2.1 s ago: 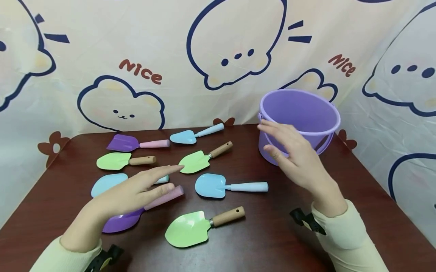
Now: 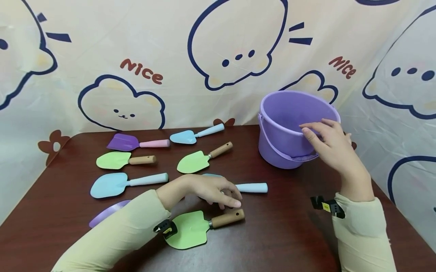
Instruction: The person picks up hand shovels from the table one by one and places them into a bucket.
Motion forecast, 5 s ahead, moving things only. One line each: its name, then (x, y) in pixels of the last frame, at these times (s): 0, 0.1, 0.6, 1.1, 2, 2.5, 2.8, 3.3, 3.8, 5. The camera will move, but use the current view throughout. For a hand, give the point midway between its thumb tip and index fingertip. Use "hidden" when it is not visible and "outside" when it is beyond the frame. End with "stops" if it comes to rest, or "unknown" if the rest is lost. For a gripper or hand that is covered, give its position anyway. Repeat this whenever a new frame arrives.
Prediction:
green shovel with wooden handle: (204, 225) (204, 225) (204, 225) (204, 224) (203, 224) (202, 223) (200, 221) (202, 220) (205, 212) (226, 164)
left hand: (236, 202) (236, 205) (238, 213) (239, 217) (232, 220) (231, 216) (230, 215) (232, 213) (235, 203) (233, 131)

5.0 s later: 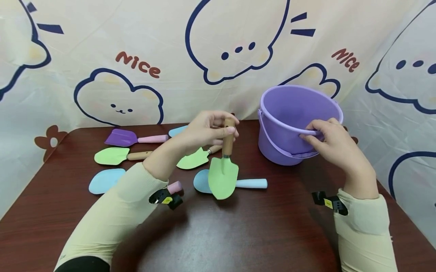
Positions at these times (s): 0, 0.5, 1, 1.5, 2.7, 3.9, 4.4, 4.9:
green shovel with wooden handle: (225, 161) (230, 126) (249, 92) (271, 68) (279, 103) hidden hidden hidden
left hand: (232, 127) (227, 88) (241, 48) (261, 22) (276, 70) (278, 101) (276, 105) (280, 102)

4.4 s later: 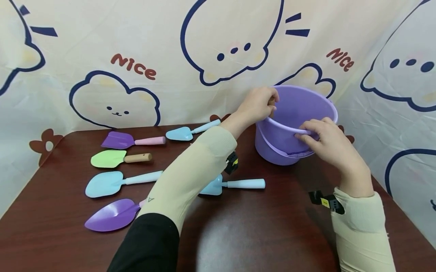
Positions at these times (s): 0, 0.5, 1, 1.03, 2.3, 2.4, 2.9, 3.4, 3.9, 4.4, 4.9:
left hand: (273, 104) (276, 102) (272, 100) (271, 100) (259, 176) (260, 177) (260, 183) (260, 187) (257, 190) (257, 190) (257, 186)

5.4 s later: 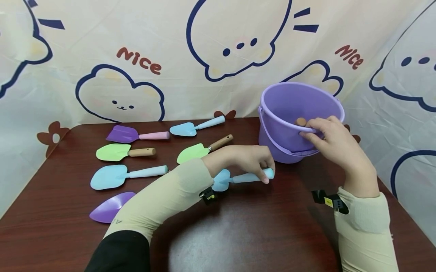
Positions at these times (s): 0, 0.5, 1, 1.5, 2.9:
light blue shovel: (233, 180) (239, 173) (241, 160) (239, 136) (271, 68)
left hand: (265, 182) (271, 170) (273, 152) (266, 115) (282, 8)

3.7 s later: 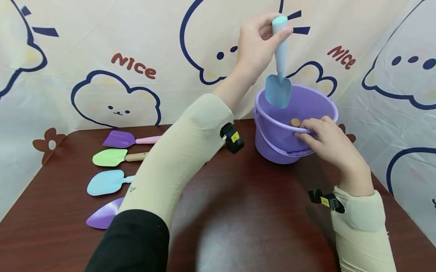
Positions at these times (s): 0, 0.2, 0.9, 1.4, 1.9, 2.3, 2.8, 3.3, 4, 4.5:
light blue shovel: (281, 73) (280, 78) (276, 104) (271, 111) (271, 110) (271, 112) (271, 114) (266, 110) (295, 115) (295, 115)
left hand: (284, 23) (284, 33) (276, 71) (273, 83) (272, 91) (273, 97) (274, 103) (271, 96) (236, 95) (223, 120)

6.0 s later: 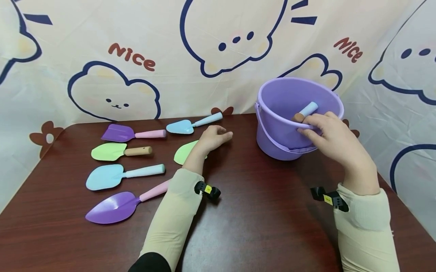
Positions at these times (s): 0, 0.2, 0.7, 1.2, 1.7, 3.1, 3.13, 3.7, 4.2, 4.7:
green shovel with wooden handle: (203, 147) (203, 148) (204, 148) (203, 149) (204, 150) (211, 149) (211, 149) (214, 140) (217, 135) (217, 128)
left hand: (224, 131) (225, 135) (227, 141) (228, 147) (228, 146) (228, 127) (228, 127) (220, 112) (219, 106) (214, 97)

